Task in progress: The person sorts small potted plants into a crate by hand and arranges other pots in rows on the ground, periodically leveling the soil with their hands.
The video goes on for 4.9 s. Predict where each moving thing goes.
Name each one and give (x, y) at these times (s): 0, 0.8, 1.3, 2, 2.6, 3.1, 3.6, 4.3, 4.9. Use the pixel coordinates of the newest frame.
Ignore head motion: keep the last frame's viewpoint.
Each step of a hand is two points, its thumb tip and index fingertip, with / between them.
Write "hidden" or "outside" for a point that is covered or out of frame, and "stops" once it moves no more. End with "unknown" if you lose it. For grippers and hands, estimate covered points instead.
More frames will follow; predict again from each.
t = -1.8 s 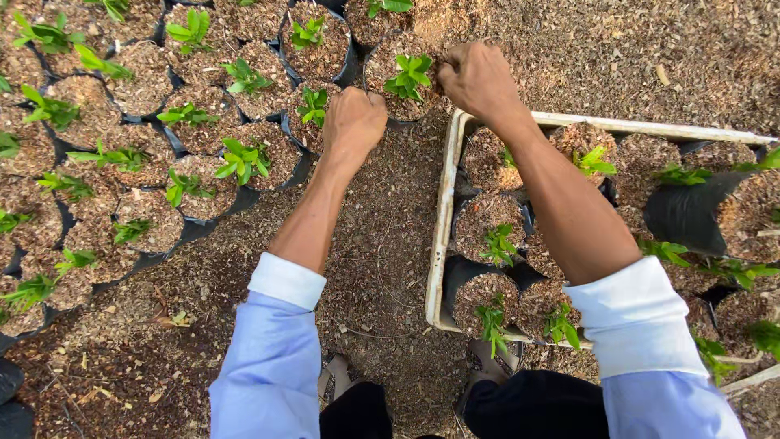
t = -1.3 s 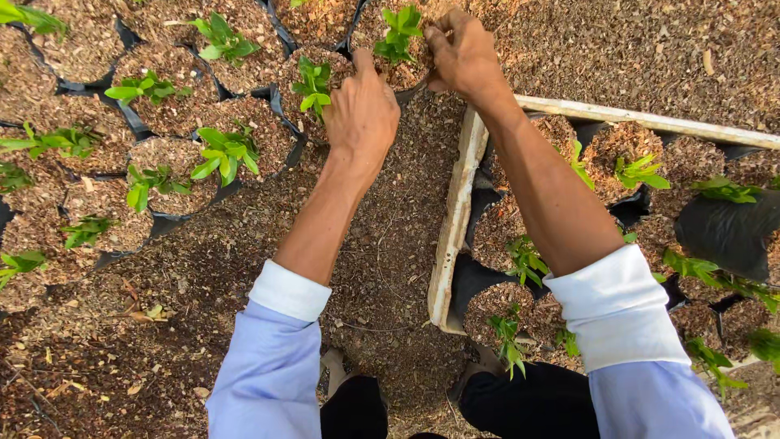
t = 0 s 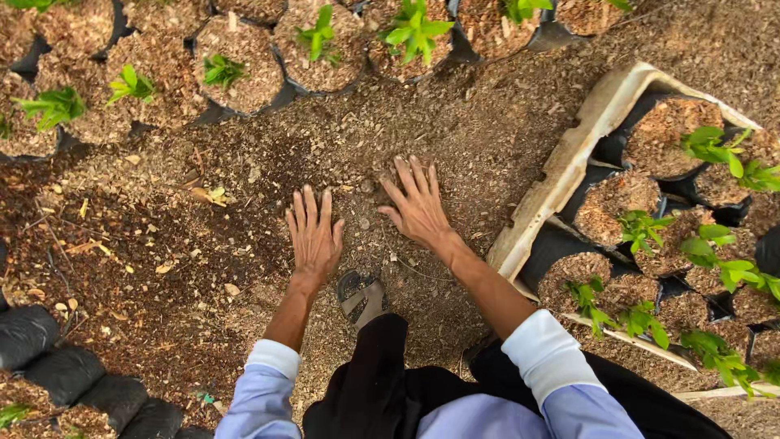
black bag pot with small seedling: (617, 207) (617, 207) (617, 207) (614, 190) (617, 156) (524, 51) (524, 56) (545, 70) (545, 70)
black bag pot with flat-leaved seedling: (673, 138) (673, 138) (673, 138) (673, 138) (673, 138) (673, 138) (673, 138) (658, 115) (535, 162)
left hand: (339, 221)/(326, 192) (416, 225)/(414, 190) (488, 229)/(490, 217) (566, 197)/(539, 210) (511, 177)/(511, 188) (467, 81)/(456, 90) (462, 83)/(436, 82) (614, 90)/(593, 97) (467, 157)/(466, 163)
right hand: (378, 210)/(383, 177) (463, 300)/(436, 277) (623, 325)/(600, 315) (629, 188)/(631, 193) (639, 157)/(641, 171) (536, 53)/(554, 48) (545, 54)/(547, 51) (619, 154)/(613, 158) (541, 191)/(531, 199)

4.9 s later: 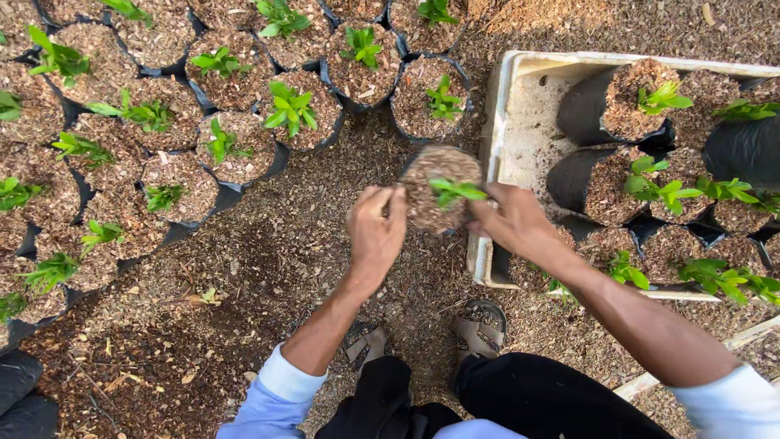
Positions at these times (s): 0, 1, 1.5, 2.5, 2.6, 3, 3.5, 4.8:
black bag pot with flat-leaved seedling: (440, 189) (367, 139) (398, 138) stops
black bag pot with tall seedling: (536, 266) (536, 266) (536, 266) (555, 256) (511, 249) (324, 170) (317, 172) (352, 177)
black bag pot with light green seedling: (752, 152) (752, 152) (752, 152) (752, 152) (752, 152) hidden hidden outside
left hand: (398, 194)/(402, 198) (355, 160)/(354, 148) (377, 189)/(368, 184) (506, 246)/(505, 241) (463, 244)/(465, 245) (292, 173)/(293, 188) (301, 186)/(287, 181) outside/(754, 139)
right hand: (476, 201)/(475, 209) (376, 155)/(381, 138) (503, 194)/(500, 174) (600, 284)/(595, 294) (558, 264)/(560, 274) (369, 182)/(373, 189) (339, 187)/(331, 155) outside

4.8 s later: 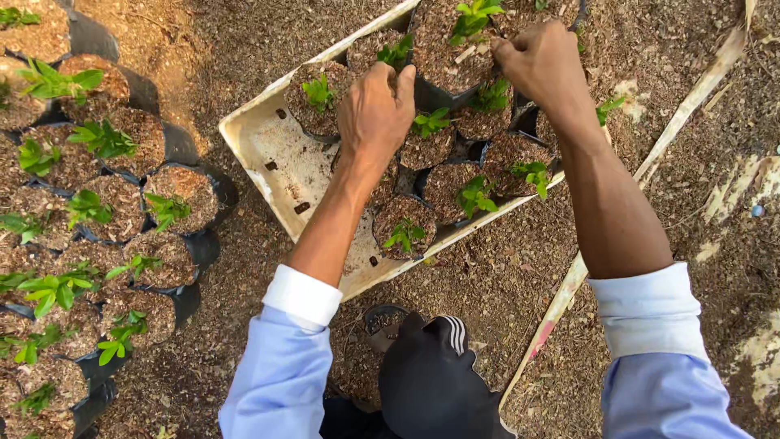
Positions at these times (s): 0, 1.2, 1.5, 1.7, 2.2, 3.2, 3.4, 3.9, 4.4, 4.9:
black bag pot with light green seedling: (457, 45) (192, 362) (138, 351) (139, 345) (124, 358) (142, 351) stops
black bag pot with green seedling: (405, 227) (405, 227) (405, 227) (405, 227) (405, 227) (405, 227) (440, 198) (423, 211) (211, 390) (126, 408)
left hand: (411, 68)/(395, 81) (178, 385)/(196, 387) (138, 373)/(156, 376) (143, 363)/(157, 354) (134, 369)/(144, 358) (366, 227)/(355, 218) (416, 198)/(401, 210) (400, 209)/(402, 228) (210, 408)/(229, 403) (130, 414)/(157, 409)
right hand: (502, 43)/(508, 57) (226, 334)/(215, 319) (179, 324)/(188, 322) (170, 318)/(176, 313) (166, 354)/(145, 338) (477, 207)/(476, 213) (471, 206)/(473, 213) (462, 213)/(479, 227) (253, 355)/(271, 351) (157, 377)/(165, 370)

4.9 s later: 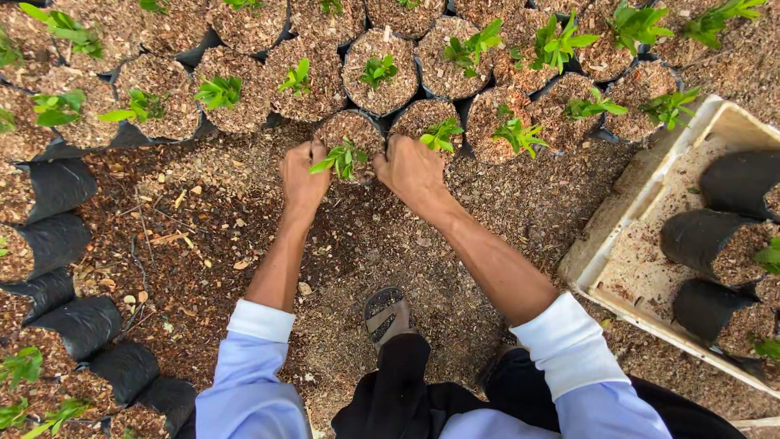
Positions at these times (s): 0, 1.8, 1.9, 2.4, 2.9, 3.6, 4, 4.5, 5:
black bag pot with green seedling: (349, 146) hidden hidden hidden (324, 126) stops
black bag pot with dark green seedling: (768, 276) (768, 276) (768, 276) (767, 271) (743, 275) (570, 151) (607, 154) stops
left hand: (315, 144)/(327, 164) outside outside outside outside (548, 150)/(538, 167) (541, 186)/(535, 180) (507, 300)/(529, 284) (620, 257)/(623, 245)

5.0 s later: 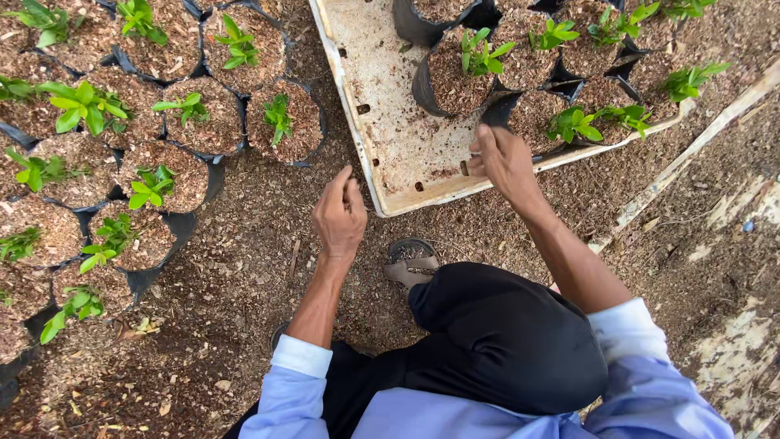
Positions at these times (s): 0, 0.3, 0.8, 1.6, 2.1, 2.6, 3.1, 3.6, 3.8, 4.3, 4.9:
black bag pot with branching seedling: (461, 71) (450, 79) (444, 100) (226, 173) (233, 182) (239, 179) (241, 176) stops
black bag pot with compact seedling: (439, 7) (439, 7) (439, 7) (439, 7) (439, 7) (439, 7) (439, 7) (439, 7) (439, 7) outside (439, 41)
left hand: (354, 183)/(351, 170) (415, 90)/(390, 71) (399, 110)/(394, 90) (207, 198)/(210, 186) (252, 216)/(220, 200) (265, 237)/(227, 238) (306, 227)/(289, 203) (282, 236)/(272, 218) (285, 223)/(274, 206) (355, 96)/(347, 72) (404, 46)/(389, 31)
right hand: (488, 134)/(477, 144) (479, 91)/(469, 118) (470, 123)/(467, 137) (262, 170)/(275, 174) (261, 174)/(279, 169) (273, 174)/(289, 167) (295, 178)/(292, 171) (301, 226)/(284, 216) (354, 141)/(354, 146) (427, 3)/(430, 10) (456, 55)/(453, 54)

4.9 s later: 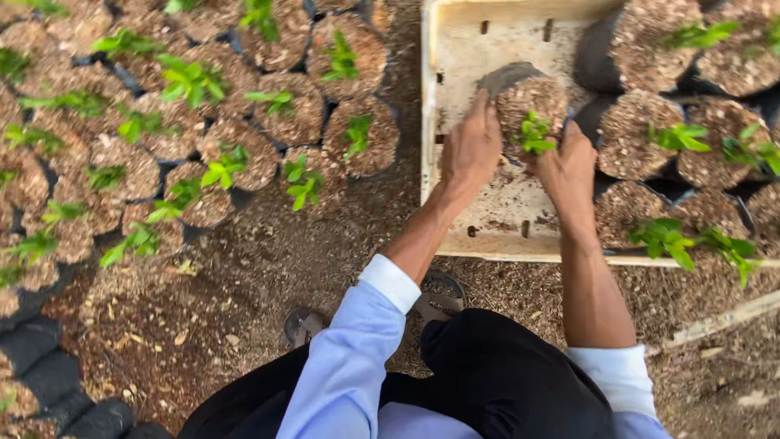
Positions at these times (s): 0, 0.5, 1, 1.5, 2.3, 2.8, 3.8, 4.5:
black bag pot with compact seedling: (530, 116) (297, 281) (242, 235) (249, 229) (250, 225) (256, 223) (283, 238) (283, 238)
left hand: (491, 112)/(480, 89) (288, 287)/(294, 261) (231, 237)/(242, 229) (234, 226)/(247, 228) (232, 223)/(255, 214) (236, 221)/(258, 215) (329, 259)/(335, 251) (537, 241)/(515, 198)
right hand: (544, 134)/(540, 130) (361, 271)/(363, 270) (278, 236)/(291, 223) (281, 226)/(296, 225) (377, 182)/(388, 161) (381, 166)/(378, 168) (563, 267)/(539, 273) (658, 274)/(634, 282)

